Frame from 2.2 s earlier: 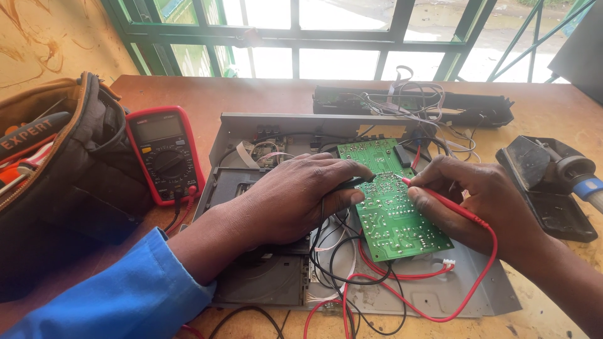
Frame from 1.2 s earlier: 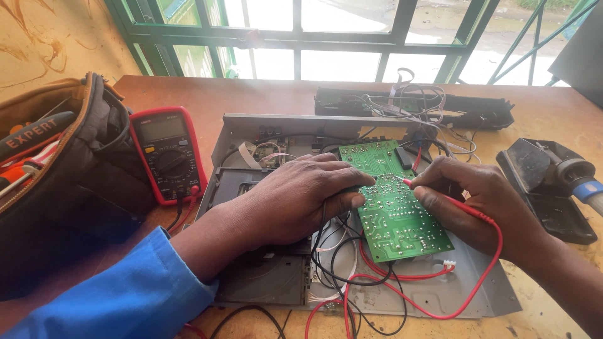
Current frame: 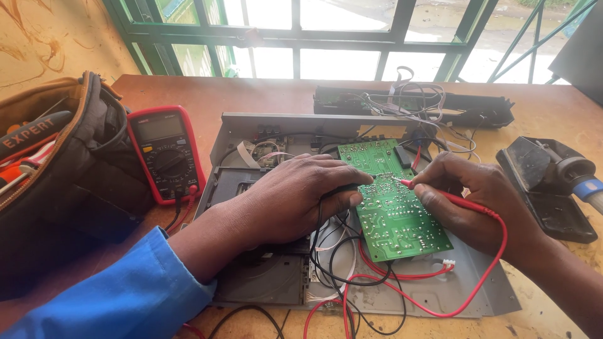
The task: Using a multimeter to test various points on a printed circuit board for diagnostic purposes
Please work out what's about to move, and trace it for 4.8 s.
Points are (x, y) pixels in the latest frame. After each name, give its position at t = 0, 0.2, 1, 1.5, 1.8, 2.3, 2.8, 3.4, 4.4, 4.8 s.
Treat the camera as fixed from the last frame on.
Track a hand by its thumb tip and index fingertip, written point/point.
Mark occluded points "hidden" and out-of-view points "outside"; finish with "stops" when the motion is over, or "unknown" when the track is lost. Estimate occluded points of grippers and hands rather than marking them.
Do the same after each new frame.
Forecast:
red multimeter probe: (445, 196) (444, 196) (444, 197) (444, 198) (443, 198) (443, 198) (441, 199) (442, 198) (433, 193) (423, 192)
black multimeter probe: (345, 187) (344, 188) (344, 187) (345, 187) (345, 187) (344, 188) (343, 189) (345, 186) (335, 176) (336, 181)
left hand: (362, 199)/(372, 184) (363, 200)/(372, 184) (362, 197)/(371, 184) (362, 198)/(372, 184) (363, 200)/(371, 184) (363, 200)/(371, 183) (361, 202)/(371, 182) (361, 197)/(372, 181) (357, 181)/(347, 185) (359, 189)/(348, 189)
right hand: (421, 192)/(421, 196) (420, 192)/(422, 197) (422, 196)/(419, 198) (420, 195)/(417, 197) (419, 194)/(418, 198) (417, 196)/(423, 203) (419, 205)/(416, 197) (419, 199)/(419, 193) (415, 197)/(402, 185) (408, 202)/(387, 183)

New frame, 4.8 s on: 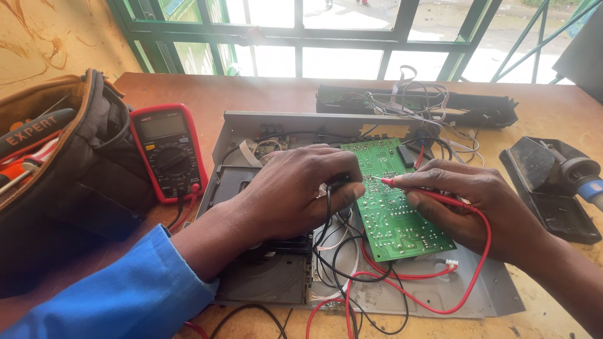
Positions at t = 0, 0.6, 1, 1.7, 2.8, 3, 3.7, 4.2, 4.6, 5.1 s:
left hand: (362, 189)/(350, 189) (350, 189)/(343, 188) (349, 189)/(342, 189) (349, 186)/(341, 188) (345, 188)/(344, 187) stops

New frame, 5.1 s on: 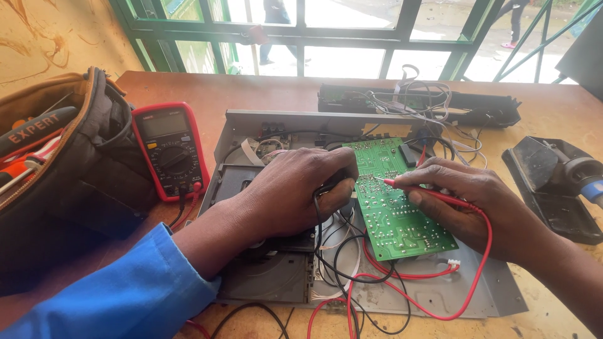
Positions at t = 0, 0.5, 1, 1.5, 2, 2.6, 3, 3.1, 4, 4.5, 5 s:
red multimeter probe: (427, 192) (426, 191) (427, 192) (428, 193) (427, 196) (429, 195) (429, 194) (428, 193) (430, 193) (436, 182) (449, 185)
black multimeter probe: (333, 181) (331, 182) (331, 183) (330, 184) (329, 184) (326, 186) (325, 185) (325, 185) (334, 187) (372, 228) (367, 230)
left hand: (346, 187)/(344, 185) (345, 186)/(340, 186) (346, 187)/(343, 186) (346, 186)/(341, 187) (348, 187)/(343, 186) (350, 187)/(343, 187) (350, 186)/(343, 186) (350, 185)/(343, 186) (353, 191)/(348, 189) (398, 235)/(391, 225) (394, 252)/(387, 244)
right hand: (415, 199)/(391, 187) (414, 198)/(393, 187) (413, 199)/(391, 187) (412, 199)/(392, 188) (409, 204)/(392, 188) (408, 202)/(392, 186) (408, 202)/(392, 186) (408, 202)/(392, 186) (409, 202)/(393, 186) (418, 189)/(401, 162) (413, 193)/(403, 181)

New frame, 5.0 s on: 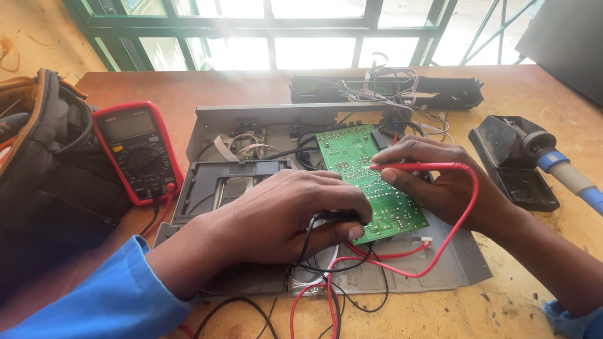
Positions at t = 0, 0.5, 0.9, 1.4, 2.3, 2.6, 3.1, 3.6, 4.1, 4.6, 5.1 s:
red multimeter probe: (416, 167) (439, 208) (443, 208) (442, 207) (441, 205) (446, 188) (420, 167) (412, 164) (413, 171) (415, 176) (413, 179)
black multimeter probe: (337, 216) (329, 214) (328, 214) (327, 215) (325, 215) (320, 210) (313, 174) (312, 165) (311, 170) (306, 175) (311, 180)
left hand: (362, 234)/(358, 228) (354, 235)/(357, 226) (355, 237)/(356, 231) (356, 235)/(358, 232) (361, 235)/(363, 226) (358, 230)/(361, 221) (332, 178)/(339, 167) (323, 174)/(328, 164) (324, 177)/(330, 170) (317, 180)/(321, 175) (325, 185)/(321, 180)
right hand: (384, 178)/(374, 167) (400, 236)/(398, 228) (401, 238)/(403, 231) (402, 239)/(405, 231) (402, 238)/(396, 228) (402, 205)/(395, 199) (398, 168)/(387, 156) (395, 172)/(391, 159) (396, 178)/(390, 169) (396, 180)/(396, 176) (390, 184)/(394, 178)

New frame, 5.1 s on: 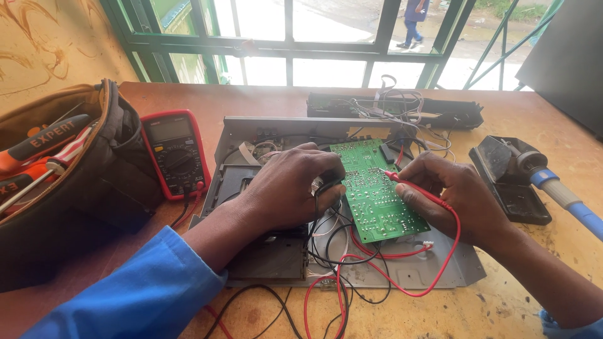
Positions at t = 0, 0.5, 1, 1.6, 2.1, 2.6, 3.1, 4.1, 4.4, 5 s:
right hand: (397, 192)/(400, 187) (399, 189)/(401, 186) (403, 188)/(396, 178) (403, 185)/(397, 184) stops

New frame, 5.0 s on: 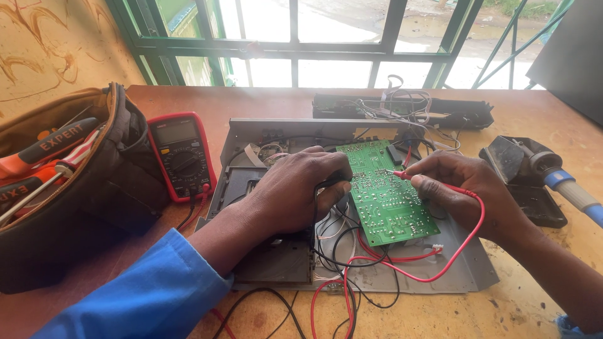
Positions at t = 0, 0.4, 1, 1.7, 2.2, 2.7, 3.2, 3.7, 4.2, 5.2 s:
red multimeter probe: (433, 184) (433, 183) (433, 184) (433, 184) (433, 184) (434, 181) (423, 180) (411, 186) (441, 168) (439, 174)
right hand: (413, 182)/(405, 181) (414, 183)/(405, 182) (413, 183)/(404, 184) (412, 184)/(405, 185) (412, 185)/(404, 185) (416, 182)/(405, 175) (408, 185)/(393, 177) (398, 196)/(380, 180) (418, 170)/(413, 166) (417, 175)/(407, 173)

